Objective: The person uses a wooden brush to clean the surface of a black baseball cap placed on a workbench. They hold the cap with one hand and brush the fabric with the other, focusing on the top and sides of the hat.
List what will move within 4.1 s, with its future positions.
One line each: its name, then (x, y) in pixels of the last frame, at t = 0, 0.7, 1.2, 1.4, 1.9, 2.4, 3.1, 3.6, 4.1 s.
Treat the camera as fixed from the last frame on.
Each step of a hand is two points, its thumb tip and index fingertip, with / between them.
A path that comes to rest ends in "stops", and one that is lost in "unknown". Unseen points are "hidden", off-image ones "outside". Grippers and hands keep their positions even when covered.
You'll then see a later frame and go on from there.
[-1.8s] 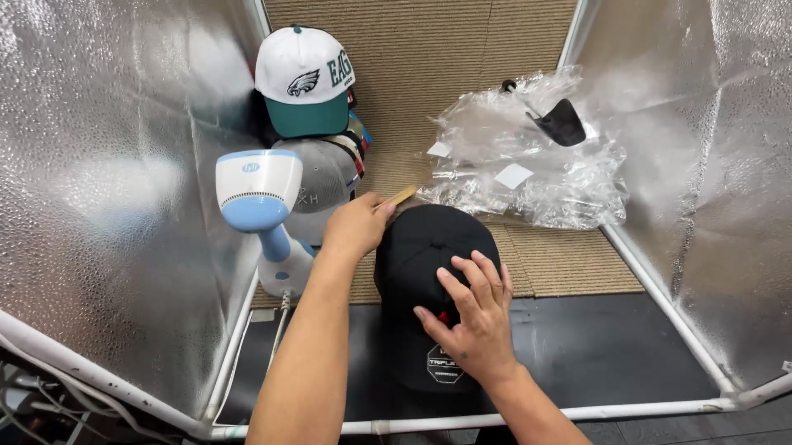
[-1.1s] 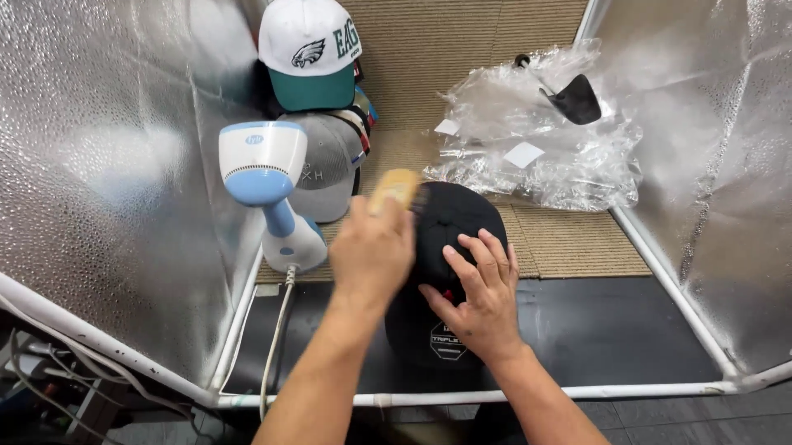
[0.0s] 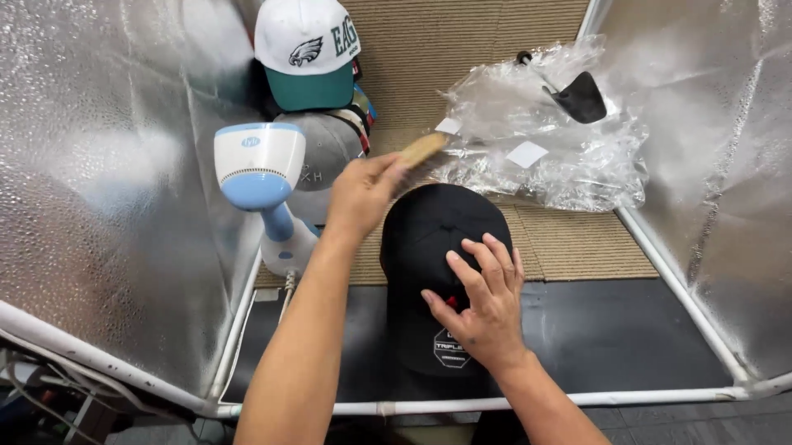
wooden brush: (415, 156) (452, 186) (479, 190) (466, 184) (437, 171) (460, 195) (382, 199) (375, 239) (365, 247)
left hand: (403, 165)/(406, 157) (439, 195)/(440, 177) (469, 189)/(471, 181) (401, 190)/(395, 192) (430, 171)/(426, 166) (454, 213)/(453, 196) (380, 206)/(373, 207) (370, 250)/(371, 253) (369, 268)/(354, 239)

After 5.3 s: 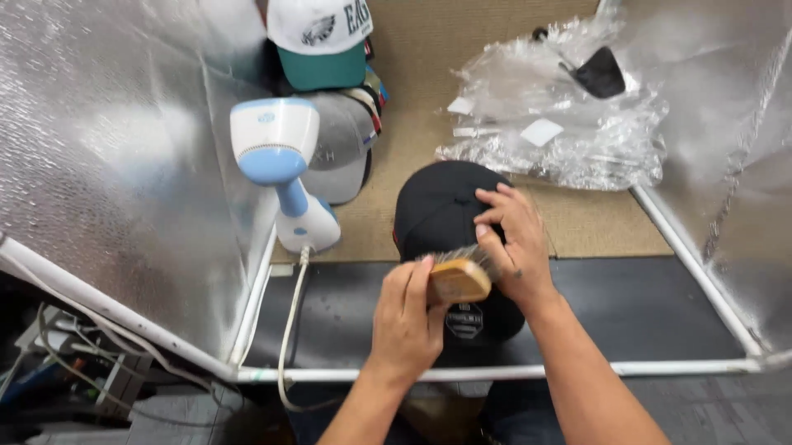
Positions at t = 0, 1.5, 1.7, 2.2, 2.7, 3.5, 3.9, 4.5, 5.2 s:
wooden brush: (454, 278) (486, 167) (436, 148) (477, 167) (457, 152) (435, 148) (448, 139) (457, 144) (474, 158)
left hand: (450, 296)/(428, 256) (473, 191)/(474, 170) (435, 154)/(428, 151) (462, 178)/(466, 162) (440, 164)/(440, 148) (426, 146)/(428, 141) (435, 144)/(432, 132) (439, 149)/(441, 137) (458, 163)/(462, 146)
right hand: (480, 225)/(477, 224) (433, 265)/(477, 222) stops

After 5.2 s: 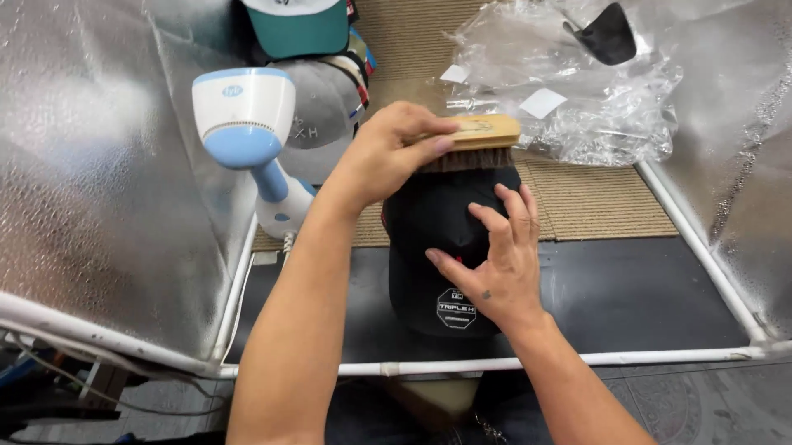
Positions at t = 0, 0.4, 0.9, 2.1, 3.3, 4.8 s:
wooden brush: (470, 136) (381, 133) (421, 145) (373, 194) (429, 199) (361, 184)
left hand: (452, 142)/(457, 122) (369, 136)/(367, 136) (436, 169)/(425, 147) (385, 222)/(365, 189) (441, 241)/(414, 196) (370, 196)/(353, 182)
right hand: (427, 253)/(474, 209) (429, 255)/(472, 211) (433, 255)/(474, 211) (472, 220)/(475, 210) (477, 216)/(475, 206) (478, 224)/(496, 185)

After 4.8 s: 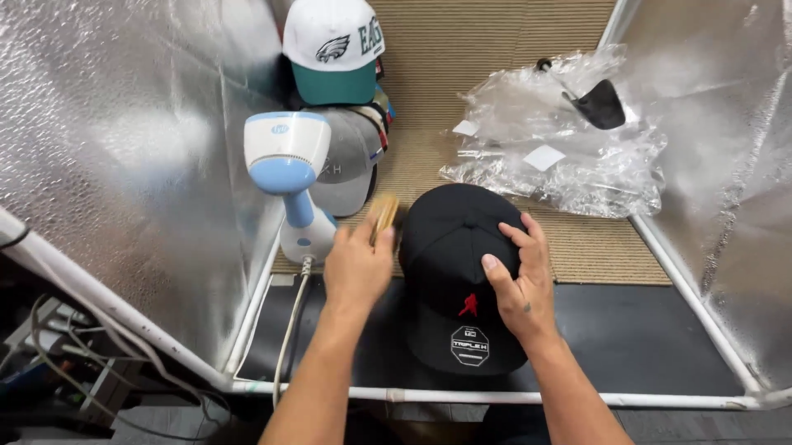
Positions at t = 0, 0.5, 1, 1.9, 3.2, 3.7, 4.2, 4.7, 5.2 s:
wooden brush: (382, 218) (402, 199) (510, 167) (500, 182) (545, 254) (495, 192) (531, 233) (529, 227) (526, 220)
left hand: (390, 229)/(374, 216) (391, 197)/(390, 198) (487, 264)/(449, 203) (506, 281)/(443, 232) (441, 201)/(438, 186) (424, 197)/(419, 190) (424, 199)/(420, 195) stops
right hand: (487, 258)/(503, 225) (487, 260)/(503, 229) (517, 198)/(525, 177) (500, 184)/(508, 181) (554, 256)/(555, 245) (503, 204)/(501, 202) (505, 213)/(513, 226) (510, 205)/(517, 207) (499, 217)/(496, 221)

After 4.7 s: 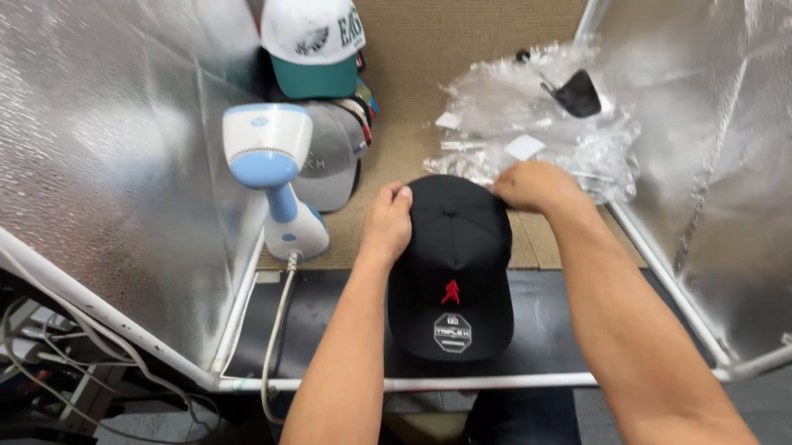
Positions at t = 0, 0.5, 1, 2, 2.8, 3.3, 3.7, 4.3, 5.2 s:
wooden brush: (513, 211) (510, 204) (527, 239) (502, 226) (464, 170) (448, 172) (456, 161) (435, 175) (495, 185)
left hand: (405, 188)/(402, 185) (405, 187)/(402, 185) (419, 179)/(424, 172) (417, 177)/(425, 170) (414, 178)/(414, 177) (411, 175)/(415, 176) stops
right hand: (493, 189)/(501, 192) (484, 202)/(480, 206) (537, 248)/(538, 233) (525, 243)/(528, 216) (481, 171)/(474, 164) (465, 184)/(463, 169) (473, 180)/(465, 160) (455, 187)/(441, 166) (497, 178)/(503, 185)

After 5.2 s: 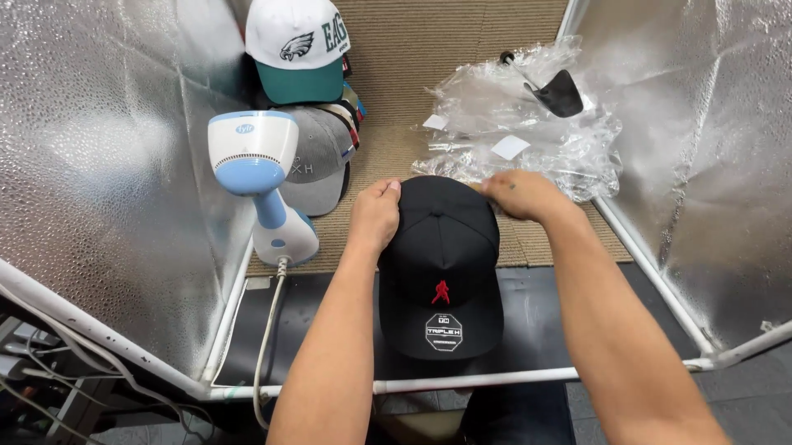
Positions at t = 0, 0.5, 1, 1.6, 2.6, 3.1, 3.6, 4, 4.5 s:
wooden brush: (480, 188) (488, 192) (507, 230) (505, 242) (479, 177) (504, 222) (500, 216) (491, 206) (523, 225)
right hand: (481, 181)/(488, 188) (486, 195)/(489, 198) (495, 219)/(493, 223) (511, 246)/(511, 240) (483, 182)/(493, 180) (479, 203)/(476, 209) (484, 199)/(478, 205) (508, 217)/(506, 191) (535, 233)/(536, 219)

